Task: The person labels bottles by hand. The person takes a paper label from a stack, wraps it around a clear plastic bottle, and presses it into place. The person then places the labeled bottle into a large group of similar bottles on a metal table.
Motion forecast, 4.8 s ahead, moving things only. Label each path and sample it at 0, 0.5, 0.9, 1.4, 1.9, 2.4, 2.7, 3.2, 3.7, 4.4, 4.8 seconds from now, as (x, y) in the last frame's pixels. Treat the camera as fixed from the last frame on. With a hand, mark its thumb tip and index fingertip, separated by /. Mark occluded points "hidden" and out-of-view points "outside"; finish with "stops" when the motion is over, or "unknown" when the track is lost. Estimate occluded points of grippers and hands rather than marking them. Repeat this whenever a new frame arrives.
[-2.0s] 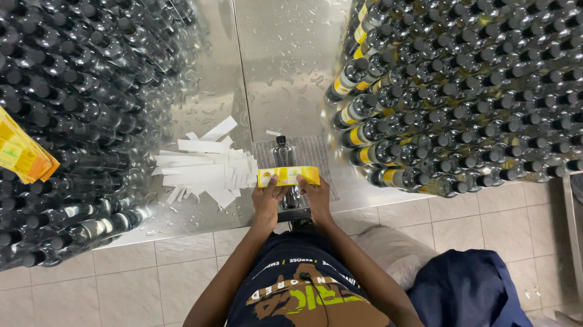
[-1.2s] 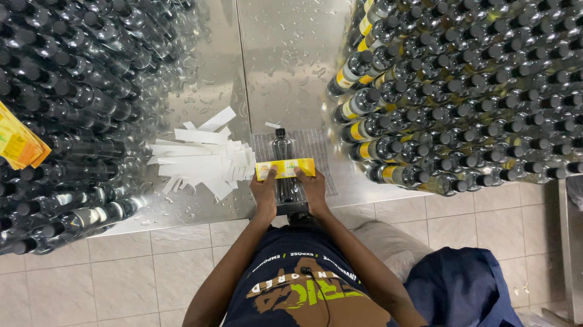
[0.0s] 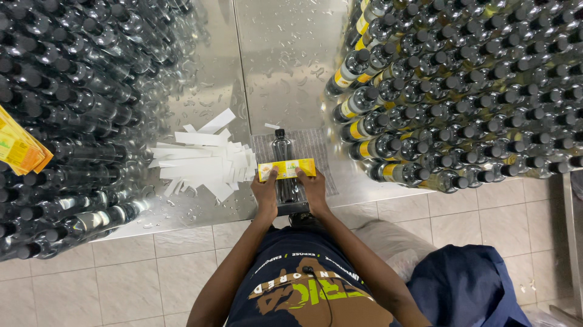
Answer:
clear plastic bottle with black cap: (285, 165) (285, 165) (285, 165) (285, 167) (285, 166) (274, 171) (257, 176) (275, 185) (271, 186) (269, 165) (280, 167)
yellow paper label: (287, 169) (286, 169) (286, 170) (285, 170) (287, 171) (279, 173) (271, 179) (276, 185) (281, 200) (278, 168) (279, 173)
left hand: (279, 167)/(272, 170) (278, 167)/(271, 170) (278, 167)/(272, 171) (286, 163)/(273, 167) (293, 188)/(269, 172) (243, 166)/(256, 159) (217, 133)/(240, 124) (259, 140)/(270, 142) (261, 134)/(266, 140) (238, 119)/(236, 126) (225, 125)/(252, 113)
right hand: (295, 168)/(298, 167) (294, 167)/(297, 168) (294, 167)/(296, 168) (294, 169)/(297, 167) (289, 185)/(306, 171) (286, 203)/(300, 177) (285, 213)/(279, 179) (290, 160)/(287, 119) (274, 169)/(285, 113) (273, 191)/(303, 149) (288, 201)/(295, 176)

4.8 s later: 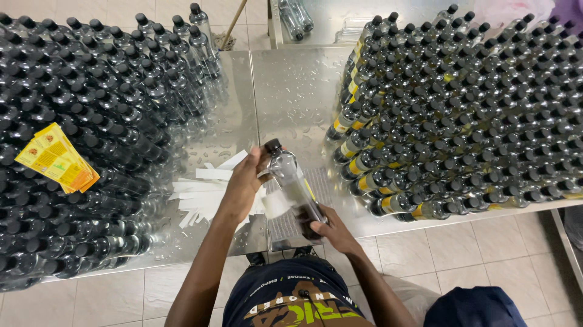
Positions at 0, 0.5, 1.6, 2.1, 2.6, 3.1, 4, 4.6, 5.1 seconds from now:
clear plastic bottle with black cap: (294, 189) (274, 193) (276, 187) (295, 181) (294, 182) (293, 190) (332, 137) (337, 137) (337, 137)
yellow paper label: (293, 194) (272, 199) (280, 192) (295, 183) (294, 185) (293, 194) (329, 141) (334, 141) (334, 141)
left hand: (257, 147)/(275, 142) (253, 163)/(259, 158) (254, 168)/(273, 164) (278, 176)/(276, 167) (294, 182)/(279, 168) (306, 216)/(282, 178) (222, 207)/(205, 185) (56, 214)/(47, 200) (88, 192)/(72, 170)
right hand: (300, 223)/(304, 205) (298, 222)/(276, 231) (284, 224)/(296, 190) (290, 221)/(310, 181) (290, 226)/(308, 183) (311, 210)/(313, 190) (335, 131)/(342, 124) (190, 218)/(187, 193) (120, 265)/(115, 237)

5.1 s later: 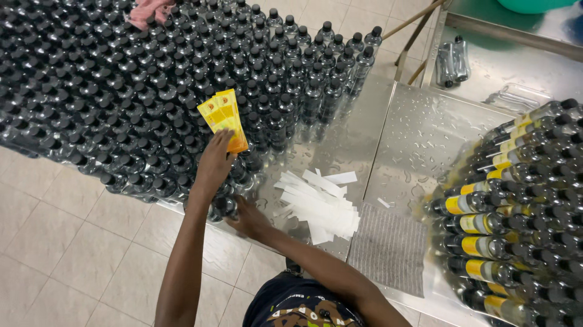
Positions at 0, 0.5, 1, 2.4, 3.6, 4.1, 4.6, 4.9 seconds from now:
clear plastic bottle with black cap: (237, 202) (347, 219) (386, 241) stops
yellow paper label: (220, 121) (219, 127) (351, 185) (422, 250) (394, 243) (407, 241) (410, 230) (440, 239)
white backing paper strip: hidden hidden hidden hidden hidden hidden (347, 209) (306, 190)
left hand: (236, 154)/(234, 131) (220, 143)/(219, 136) (322, 189)/(317, 180) (419, 242)/(421, 232) (369, 235)/(373, 243) (408, 246)/(410, 234) (333, 200)/(329, 196) (286, 180)/(281, 175)
right hand: (225, 223)/(229, 197) (331, 224)/(354, 216) (375, 238)/(396, 235) (428, 244)/(419, 234) (415, 240)/(407, 238) (406, 247)/(403, 242) (434, 243)/(428, 238) (459, 246)/(455, 241)

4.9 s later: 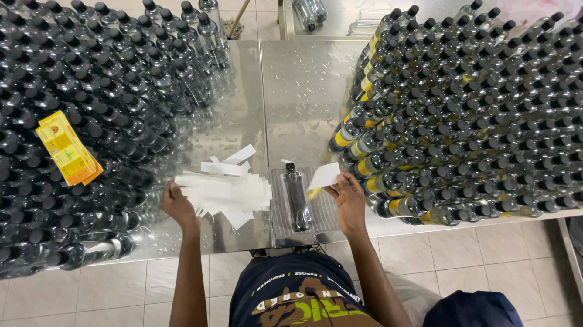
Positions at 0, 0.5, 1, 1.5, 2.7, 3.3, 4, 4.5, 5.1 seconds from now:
yellow paper label: (322, 179) (296, 184) (298, 201) stops
left hand: (176, 184)/(171, 181) (278, 180)/(292, 185) (292, 201)/(293, 194) (280, 201)/(278, 200) (287, 197)/(283, 204) (286, 198)/(282, 204) (286, 199)/(283, 205) (286, 198)/(281, 206) (300, 196)/(271, 203)
right hand: (341, 177)/(337, 174) (304, 208)/(292, 204) (317, 217)/(311, 215) (319, 216)/(322, 203) (305, 194)/(308, 196) stops

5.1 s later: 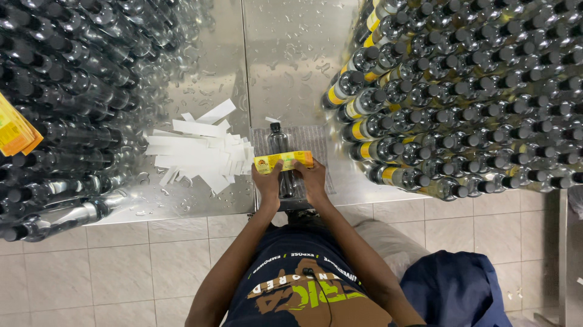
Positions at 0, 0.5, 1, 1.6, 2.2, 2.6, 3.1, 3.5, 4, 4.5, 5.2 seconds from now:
clear plastic bottle with black cap: (281, 161) (286, 159) (251, 173) (267, 184) (261, 171) (262, 170) (264, 160) (260, 164) (260, 177) (242, 170) (246, 166)
yellow paper label: (283, 162) (287, 161) (257, 176) (266, 188) (262, 177) (260, 169) (257, 160) (259, 163) (263, 175) (249, 171) (252, 174)
left hand: (287, 158)/(257, 163) (283, 181)/(270, 167) (217, 141)/(240, 124) (258, 130)/(269, 129) (255, 128)/(258, 129) (247, 130)/(246, 135) (224, 122)/(226, 127) (217, 120)/(220, 125) (201, 117)/(224, 119) (241, 138)/(251, 138) (221, 137)/(254, 135)
right hand: (292, 161)/(296, 158) (282, 184)/(314, 167) (273, 206)/(281, 174) (280, 140)/(276, 116) (244, 169)/(270, 122) (244, 176)/(274, 131) (252, 189)/(257, 165) (290, 188)/(303, 159) (297, 200)/(270, 204) (254, 205)/(255, 184) (249, 205)/(275, 160)

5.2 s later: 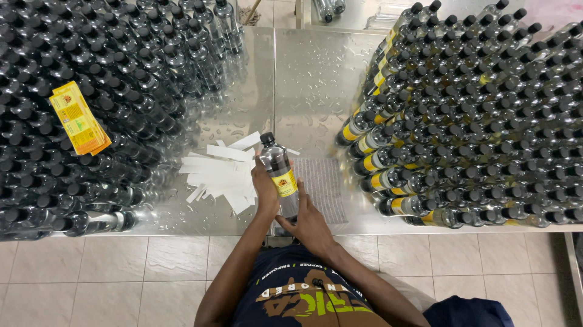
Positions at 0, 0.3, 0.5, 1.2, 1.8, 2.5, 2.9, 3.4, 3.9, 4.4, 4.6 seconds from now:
clear plastic bottle with black cap: (280, 178) (295, 174) (299, 174) (317, 193) (333, 112) (369, 90) stops
yellow paper label: (284, 184) (296, 177) (300, 178) (311, 201) (331, 112) (363, 95) stops
clear plastic bottle with black cap: hidden hidden hidden hidden hidden hidden hidden (209, 72) (294, 183) (299, 190) (299, 190)
yellow paper label: hidden hidden hidden (78, 125) (78, 125) (78, 125) (78, 125) (80, 125) (95, 125) (263, 167) (293, 181)
left hand: (259, 155)/(285, 156) (282, 162)/(290, 168) (296, 172)/(291, 159) (314, 217)/(309, 178) (288, 196)/(266, 169) (189, 216)/(171, 202) (113, 191)/(94, 176) (103, 159)/(87, 141) (68, 156)/(64, 150) (242, 175)/(239, 168) (274, 178)/(270, 170)
right hand: (275, 216)/(300, 179) (287, 215)/(306, 180) (295, 213)/(307, 182) (325, 180)/(334, 175) (343, 101)/(349, 93) (382, 81)/(377, 77) (232, 84)/(236, 62) (208, 78)/(224, 65) (283, 175)/(301, 170) (315, 176)/(327, 162) (300, 191)/(298, 172)

